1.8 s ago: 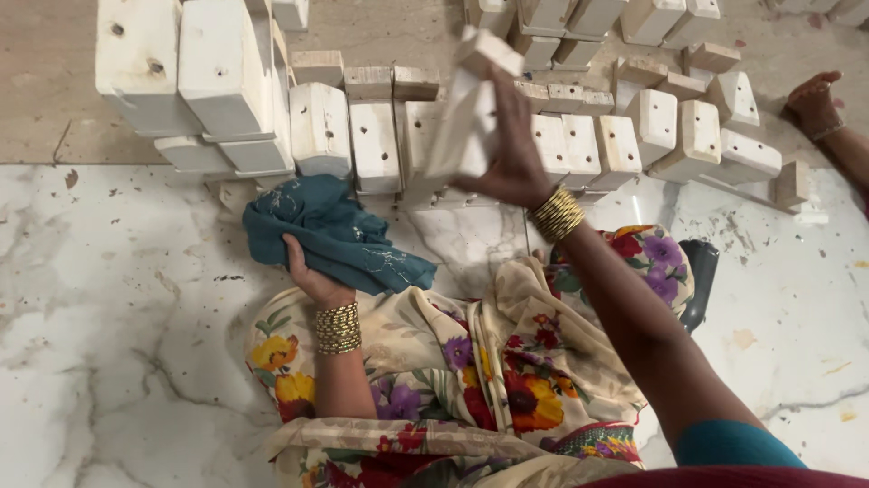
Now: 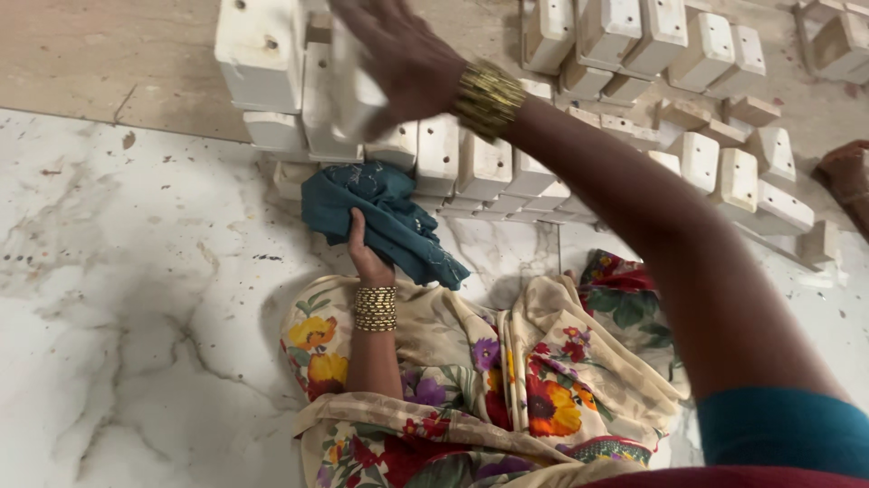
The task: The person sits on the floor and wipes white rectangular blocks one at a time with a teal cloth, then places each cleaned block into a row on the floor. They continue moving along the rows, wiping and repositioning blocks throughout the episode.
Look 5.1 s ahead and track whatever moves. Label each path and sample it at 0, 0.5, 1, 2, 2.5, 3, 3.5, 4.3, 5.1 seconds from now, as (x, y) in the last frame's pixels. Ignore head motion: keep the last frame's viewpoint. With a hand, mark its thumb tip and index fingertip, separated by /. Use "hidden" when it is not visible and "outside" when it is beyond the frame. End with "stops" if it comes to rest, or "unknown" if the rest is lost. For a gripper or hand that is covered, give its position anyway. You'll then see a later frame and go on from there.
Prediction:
teal cloth: (377, 220) (402, 225) (399, 227) (382, 215) (345, 214) (406, 223) (405, 221) (371, 221) (366, 247)
white wooden block with two holes: (356, 75) (598, 118) (569, 151) hidden hidden hidden (573, 151) stops
white wooden block with two holes: (261, 47) (261, 47) (261, 47) (261, 47) (300, 68) (340, 89) (637, 121) (649, 155) (649, 155)
stained white wooden block: (323, 102) (323, 102) (323, 102) (323, 102) (323, 102) (323, 102) (323, 102) (323, 102) (388, 161)
left hand: (352, 206)/(362, 190) (385, 213)/(393, 198) (377, 213)/(389, 198) (361, 212)/(372, 192) (306, 213)/(323, 188) (386, 211)/(395, 198) (392, 210)/(402, 197) (324, 218)/(346, 190) (354, 233)/(373, 214)
right hand: (382, 155)/outside (587, 183)/(622, 57) (554, 198)/(572, 96) (470, 90)/(484, 38) unknown

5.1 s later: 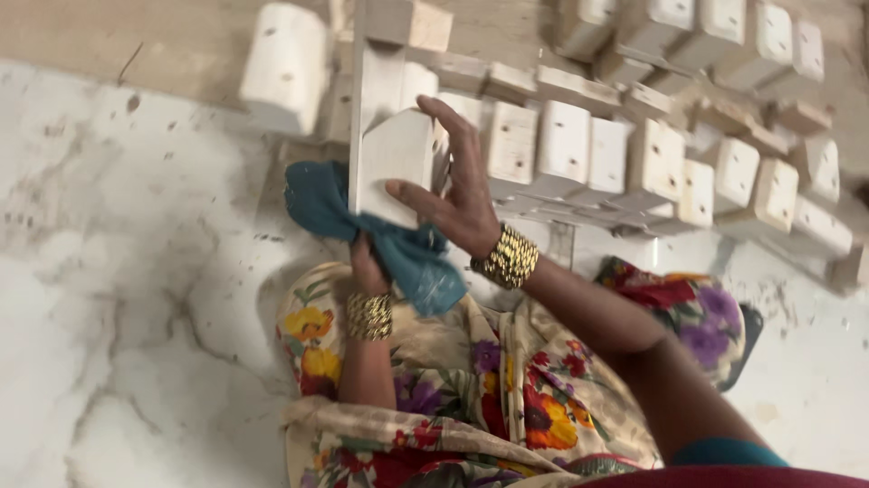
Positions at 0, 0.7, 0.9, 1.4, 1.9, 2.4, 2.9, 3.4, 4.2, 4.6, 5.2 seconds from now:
teal cloth: (373, 237) (604, 140) (615, 141) (572, 121) (392, 209) (421, 218) (326, 207) (333, 204) (300, 224) (285, 214) (300, 203)
stained white wooden block: (401, 160) (730, 168) (686, 172) (660, 161) stops
rounded white wooden block: (288, 68) (288, 68) (288, 68) (288, 68) (288, 68) (288, 68) (288, 68) (308, 60) (460, 288) (476, 263) (476, 263)
left hand: (362, 223)/(383, 202) (639, 140)/(611, 116) (637, 143)/(603, 117) (594, 108)/(576, 96) (386, 185)/(382, 179) (425, 206)/(415, 192) (315, 182)/(298, 178) (311, 181)/(319, 170) (259, 220)/(281, 190) (259, 203)/(272, 188) (259, 185)/(277, 180)
right hand: (391, 187)/(426, 100) (701, 169)/(752, 142) (670, 169)/(697, 148) (726, 176)/(724, 170) (567, 186)/(613, 148) (568, 188)/(589, 156) (369, 127)/(349, 58) (286, 107)/(256, 91) (456, 313)/(448, 256) (408, 213)/(399, 177) (255, 27)/outside

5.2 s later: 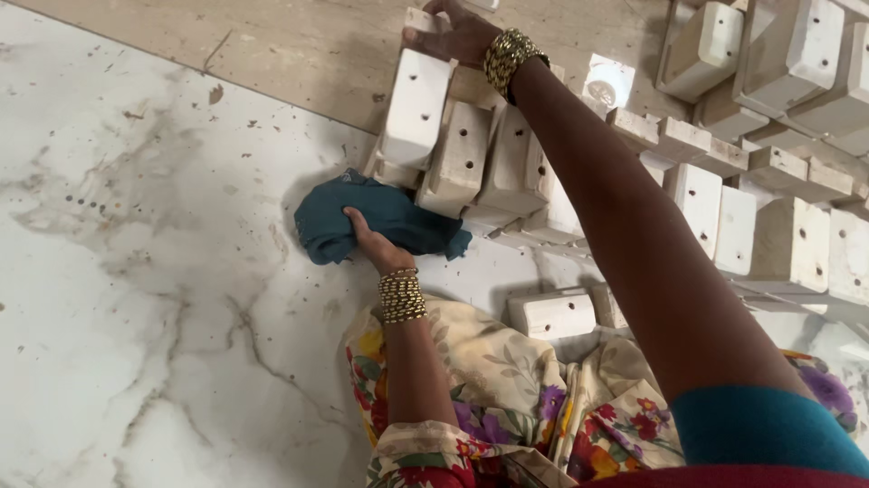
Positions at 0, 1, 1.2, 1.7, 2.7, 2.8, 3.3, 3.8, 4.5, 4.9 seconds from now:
teal cloth: (373, 221) (369, 222) (372, 216) (372, 213) (378, 233) (375, 231) (378, 218) (373, 227) (418, 215) (401, 224)
left hand: (339, 202)/(351, 192) (331, 209)/(341, 201) (340, 198)/(354, 187) (340, 198)/(354, 184) (345, 236)/(363, 220) (344, 235)/(361, 222) (342, 213)/(360, 198) (328, 231)/(344, 199) (377, 193)/(390, 162) (375, 200)/(372, 174)

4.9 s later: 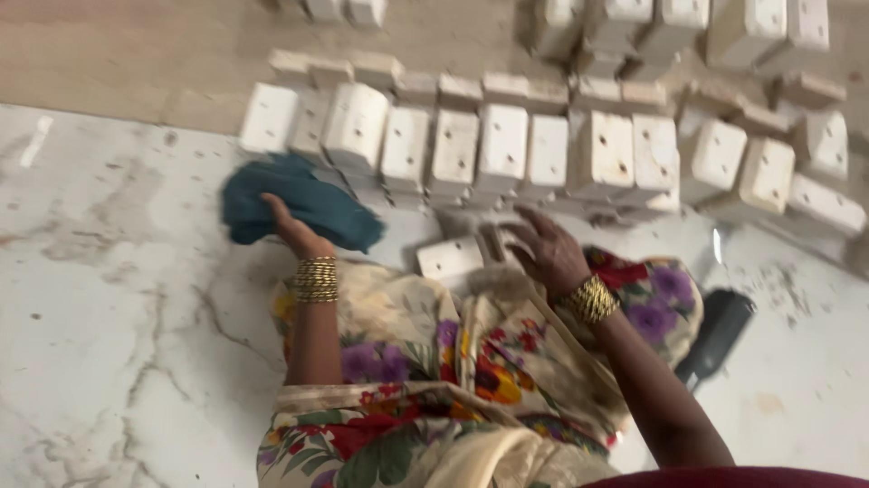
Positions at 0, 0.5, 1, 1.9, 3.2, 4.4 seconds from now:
teal cloth: (299, 203) (378, 169) (350, 157) (446, 114) (430, 117) (442, 117)
rounded white wooden block: (451, 258) (467, 249) (496, 245) (684, 253) (672, 252) (647, 240)
left hand: (261, 185)/(272, 171) (367, 168)/(362, 148) (348, 146)/(345, 131) (467, 121)/(441, 105) (456, 127)/(429, 110) (465, 123)/(442, 109)
right hand: (507, 248)/(503, 225) (462, 260)/(457, 238) (496, 277)/(512, 219) (690, 263)/(688, 234) (664, 230)/(740, 217) (615, 232)/(682, 205)

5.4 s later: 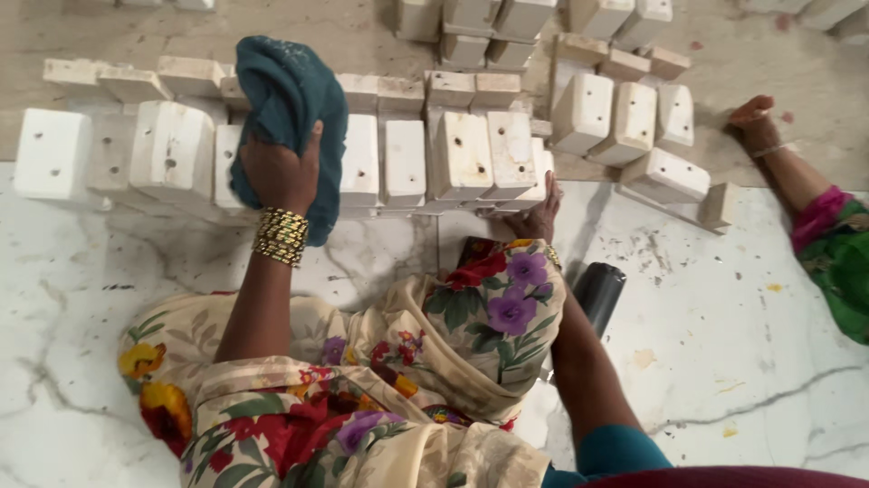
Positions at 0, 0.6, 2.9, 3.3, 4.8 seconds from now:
teal cloth: (292, 119) (290, 118) (252, 128) (182, 100) (422, 258)
rounded white wooden block: (523, 206) (539, 193) hidden hidden hidden
left hand: (320, 124)/(286, 109) (320, 123)/(290, 107) (148, 221)/(137, 202) (157, 223)/(148, 200) (306, 220)/(266, 184)
right hand: (490, 205)/(525, 158) (512, 206)/(525, 158) (210, 144)/(265, 52) (215, 98)/(251, 38) (459, 266)/(473, 219)

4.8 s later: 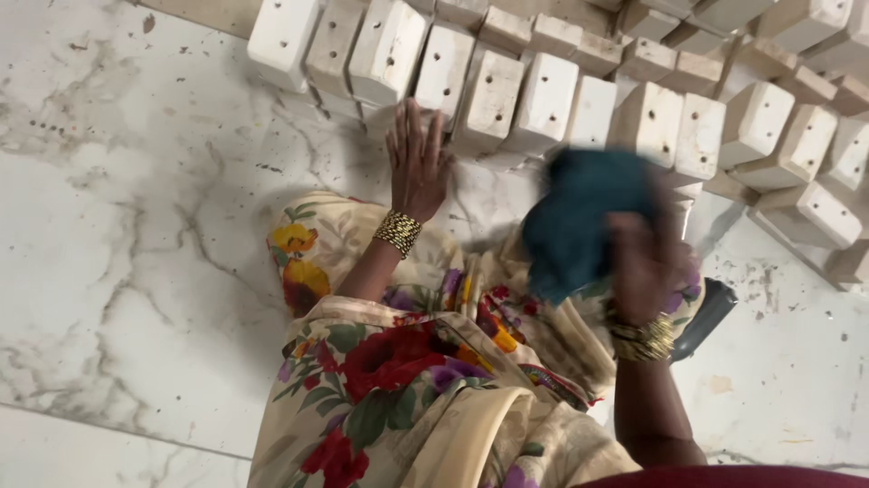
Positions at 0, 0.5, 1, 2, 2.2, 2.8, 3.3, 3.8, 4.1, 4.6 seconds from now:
teal cloth: (587, 217) (772, 205) hidden hidden (389, 87) (704, 140) (682, 208) (590, 141) (504, 13) (499, 49)
rounded white wooden block: hidden hidden hidden hidden hidden hidden hidden (713, 210) (713, 210) (710, 174)
left hand: (458, 154)/(440, 110) (520, 145)/(537, 106) (526, 145)/(541, 106) (482, 143)/(479, 100) (385, 132)/(389, 109) (496, 181)/(504, 167) (528, 175)/(532, 165) (580, 166)/(579, 140) (516, 75)/(497, 37) (510, 95)/(489, 68)
right hand: (626, 233)/(656, 193) (677, 243)/(712, 214) unknown

